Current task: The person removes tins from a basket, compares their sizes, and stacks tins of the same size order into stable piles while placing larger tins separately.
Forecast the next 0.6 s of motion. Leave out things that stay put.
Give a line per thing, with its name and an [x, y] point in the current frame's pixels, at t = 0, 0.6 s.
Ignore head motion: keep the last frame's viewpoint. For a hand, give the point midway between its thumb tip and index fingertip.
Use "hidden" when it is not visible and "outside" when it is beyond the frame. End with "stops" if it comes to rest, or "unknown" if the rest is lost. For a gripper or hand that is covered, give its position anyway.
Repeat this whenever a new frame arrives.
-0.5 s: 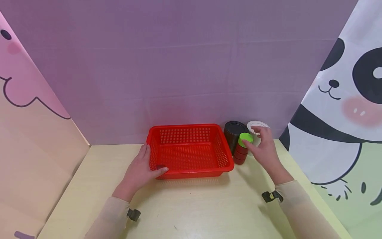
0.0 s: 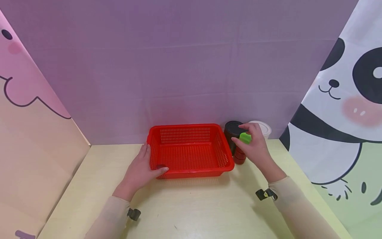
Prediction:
right hand: [241, 133] [218, 138]

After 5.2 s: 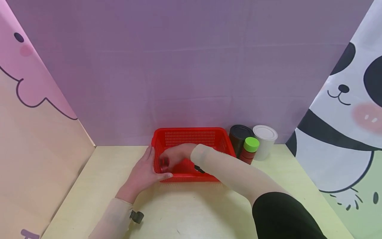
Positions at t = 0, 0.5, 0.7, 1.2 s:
small red tin: [164, 163] [166, 160] [169, 156] [183, 144]
right hand: [173, 170] [174, 164] [176, 158] [188, 145]

